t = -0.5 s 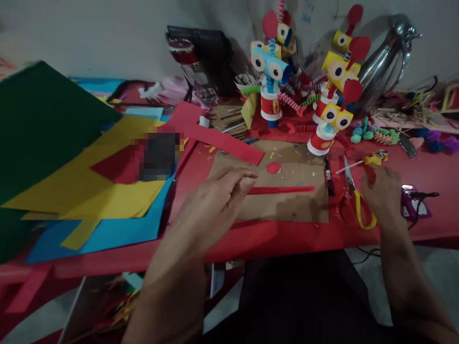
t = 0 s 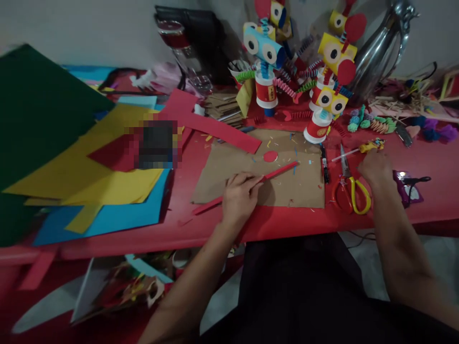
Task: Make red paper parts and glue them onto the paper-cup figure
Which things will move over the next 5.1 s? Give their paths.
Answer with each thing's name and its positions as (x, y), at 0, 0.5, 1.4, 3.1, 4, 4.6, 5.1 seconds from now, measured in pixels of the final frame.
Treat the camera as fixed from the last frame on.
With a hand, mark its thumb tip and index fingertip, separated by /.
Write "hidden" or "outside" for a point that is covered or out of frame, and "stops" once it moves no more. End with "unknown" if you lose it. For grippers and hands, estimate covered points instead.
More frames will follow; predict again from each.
yellow hot glue gun: (370, 147) (387, 142) (286, 182) hidden (362, 147) stops
narrow folded red paper strip: (252, 183) (245, 186) (248, 187) (255, 166) (283, 149) (278, 147) (273, 145)
left hand: (258, 181)/(263, 177) (256, 179)/(261, 176) (252, 184)/(258, 184) (244, 168)/(254, 170) (271, 148)/(278, 153) (267, 145)/(275, 152) (263, 142)/(271, 149)
right hand: (365, 160)/(366, 153) (374, 154)/(381, 150) (286, 192)/(288, 189) unknown

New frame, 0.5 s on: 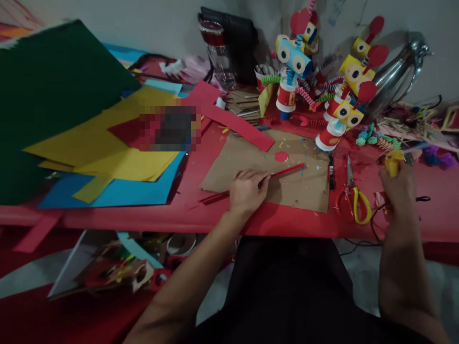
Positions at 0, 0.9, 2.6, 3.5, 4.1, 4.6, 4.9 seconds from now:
yellow hot glue gun: (393, 161) (300, 182) hidden (372, 163) stops
narrow folded red paper strip: (255, 182) (257, 183) (274, 163) (300, 152) (296, 149) (291, 147) (291, 147)
left hand: (266, 177)/(271, 175) (262, 181)/(266, 182) (263, 164)/(270, 167) (288, 149)/(294, 156) (285, 146)/(291, 154) (281, 143)/(287, 150) (280, 143)/(285, 150)
right hand: (379, 170)/(386, 167) (295, 193)/(295, 191) unknown

